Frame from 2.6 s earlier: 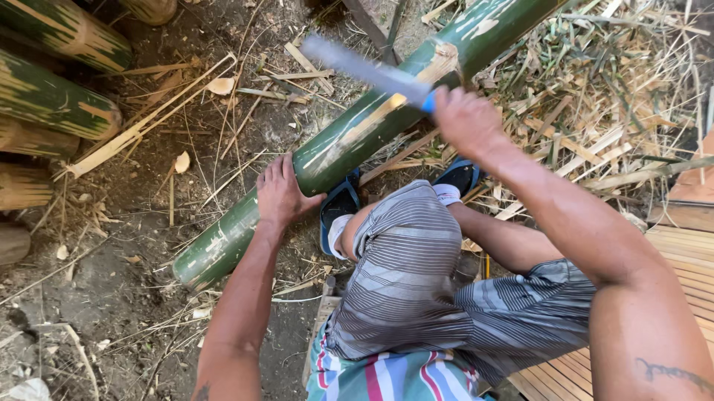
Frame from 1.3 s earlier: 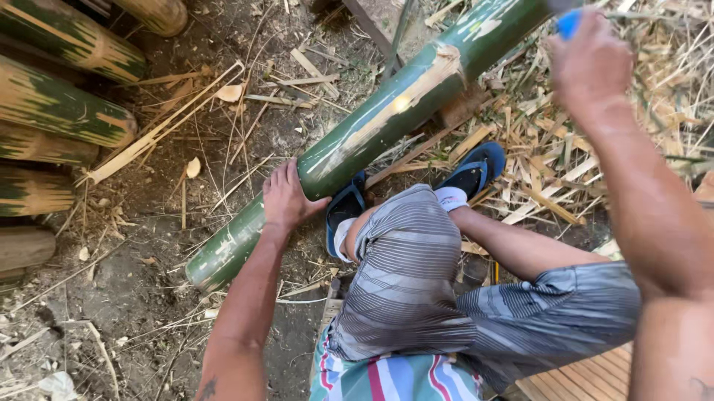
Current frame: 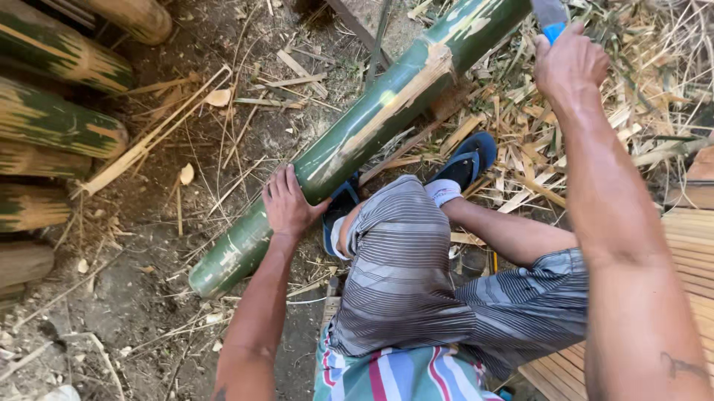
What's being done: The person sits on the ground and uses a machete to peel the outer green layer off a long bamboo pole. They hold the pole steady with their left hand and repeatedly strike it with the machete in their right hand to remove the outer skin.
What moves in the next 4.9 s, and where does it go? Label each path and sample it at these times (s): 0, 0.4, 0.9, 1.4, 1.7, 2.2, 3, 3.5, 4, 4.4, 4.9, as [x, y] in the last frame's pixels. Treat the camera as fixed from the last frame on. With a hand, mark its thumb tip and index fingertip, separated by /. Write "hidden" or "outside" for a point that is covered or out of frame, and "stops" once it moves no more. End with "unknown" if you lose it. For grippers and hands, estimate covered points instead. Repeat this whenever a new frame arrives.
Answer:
long green bamboo pole: [368, 126] [367, 123] [364, 127] [361, 128] [359, 129] [357, 129] [358, 129] [360, 129] [358, 146] stops
machete with blue handle: [549, 13] [620, 1] [382, 85] [352, 141] [373, 93] [357, 116] [439, 52] [611, 40] [571, 52] [481, 71] [585, 72]
left hand: [328, 202]/[288, 164] [326, 202]/[286, 165] [325, 203]/[284, 163] [323, 202]/[284, 161] [324, 203]/[283, 162] [320, 203]/[281, 163] [322, 200]/[282, 159] [320, 205]/[282, 163] [326, 216]/[290, 184] [323, 210]/[285, 177] [324, 215]/[290, 184]
right hand: [530, 41]/[558, 44] [596, 32]/[622, 32] [415, 134]/[443, 111] [399, 166]/[421, 149] [411, 132]/[437, 121] [404, 151]/[430, 134] [447, 91]/[475, 90] [593, 51]/[588, 69] [557, 69]/[586, 69] [501, 111]/[520, 114] [556, 84]/[555, 101]

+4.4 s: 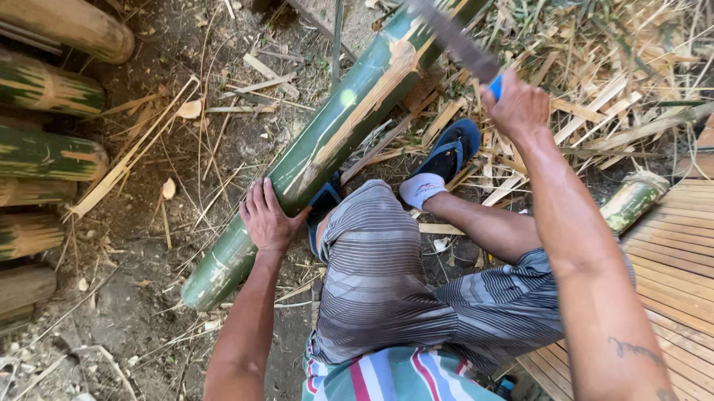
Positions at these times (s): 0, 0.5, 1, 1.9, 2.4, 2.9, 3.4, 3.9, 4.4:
long green bamboo pole: [335, 136] [336, 134] [335, 147] [388, 113] [392, 106] [318, 144] [309, 155] [280, 195] [298, 218]
machete with blue handle: [461, 47] [575, 37] [419, 78] [508, 41] [494, 24] [421, 81] [445, 54] [404, 40] [436, 35]
left hand: [309, 208]/[265, 178] [310, 213]/[271, 186] [311, 223]/[279, 204] [397, 150]/[357, 90] [361, 87]/[359, 102] [246, 185]/[248, 203] [244, 170]/[250, 178] [286, 228]/[246, 179] [317, 241]/[280, 194]
right hand: [485, 89]/[506, 90] [544, 53]/[545, 72] [474, 126]/[503, 104] [471, 86]/[482, 82] [485, 70]/[502, 74] [469, 111]/[485, 113] [414, 125]/[418, 131] [398, 123]/[420, 110] [461, 105]/[484, 92]

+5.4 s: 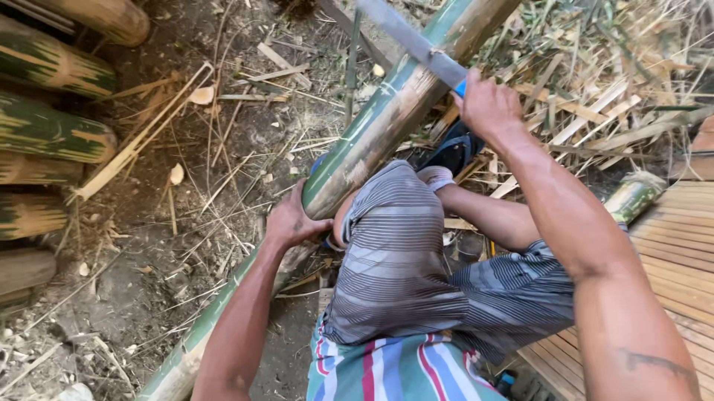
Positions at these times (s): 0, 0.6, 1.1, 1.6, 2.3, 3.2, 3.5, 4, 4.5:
machete with blue handle: [415, 42] [421, 63] [410, 51] [344, 154] [349, 135] [396, 114] [372, 102] [399, 81] [517, 40]
right hand: [449, 97]/[469, 85] [476, 99]/[489, 100] [438, 106]/[460, 95] [417, 136]/[423, 138] [424, 137]/[425, 135] [473, 88]/[477, 89] [438, 134]/[441, 129] [435, 130]/[457, 119] [515, 71]/[523, 85]

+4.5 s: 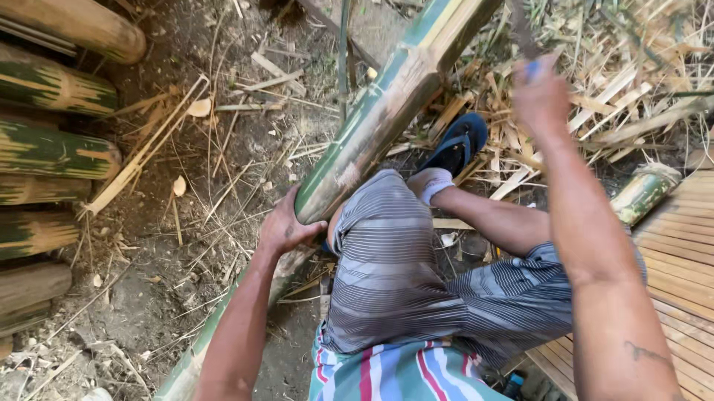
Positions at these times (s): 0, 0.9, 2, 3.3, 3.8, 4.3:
long green bamboo pole: [318, 200] [318, 198] [318, 198] [328, 196] [346, 160] hidden
machete with blue handle: [522, 33] [365, 121] [420, 43] [615, 134] [499, 88] [467, 99]
thin green bamboo strip: [343, 61] [343, 61] [343, 61] [343, 61] [360, 25] hidden
pale bamboo shaving strip: hidden [444, 22] [444, 22] [601, 76] hidden hidden
left hand: [322, 231]/[296, 186] [321, 230]/[293, 185] [322, 230]/[296, 186] [304, 170]/[295, 162] [339, 70]/[336, 61] unknown
right hand: [521, 67]/[530, 80] [417, 146]/[437, 134] [450, 93]/[478, 93] [630, 70]/[626, 88] [478, 133]/[485, 142] [458, 156]/[475, 150]

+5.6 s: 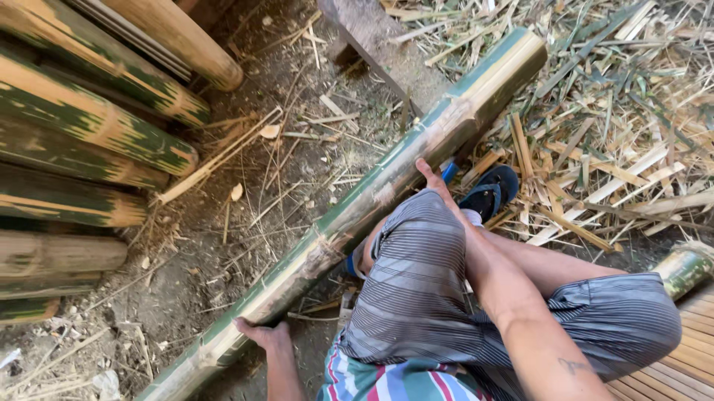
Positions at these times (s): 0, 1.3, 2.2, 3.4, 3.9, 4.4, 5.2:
long green bamboo pole: [340, 228] [293, 64] [506, 87] [457, 88] [458, 122] [456, 109] [449, 119]
machete with blue handle: [450, 170] [450, 170] [450, 170] [450, 170] [476, 147] [547, 115] [449, 105]
left hand: [231, 321]/[241, 305] [310, 132]/[162, 21] [358, 179]/[338, 128] [329, 171]/[318, 154] [373, 223]/[348, 163] [381, 212]/[351, 151] [384, 206]/[350, 160]
right hand: [426, 162]/[417, 182] [350, 173]/[366, 61] [645, 91]/[608, 28] [531, 131]/[514, 138] [431, 189]/[453, 187] [504, 168]/[512, 175] [455, 166]/[469, 171]

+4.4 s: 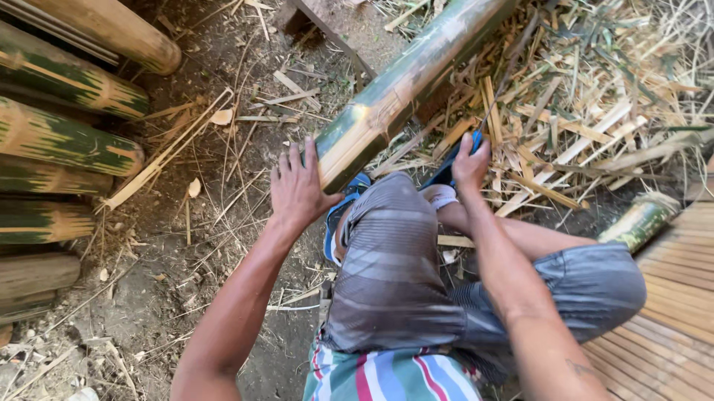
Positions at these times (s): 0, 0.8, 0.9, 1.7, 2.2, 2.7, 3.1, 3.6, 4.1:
long green bamboo pole: [411, 80] [405, 91] [402, 95] [419, 81] [423, 84] [423, 81] [421, 81] [414, 88] [416, 90]
machete with blue handle: [504, 78] [397, 76] [374, 92] outside [647, 7] [433, 75] [394, 109] [412, 76] [528, 4]
right hand: [468, 136]/[476, 141] [416, 141]/[431, 144] [406, 157]/[421, 155] [486, 87]/[496, 97] [608, 67]/[595, 84] [441, 148]/[456, 142] [442, 155]/[460, 147] [435, 156]/[454, 151] [500, 95]/[509, 103]

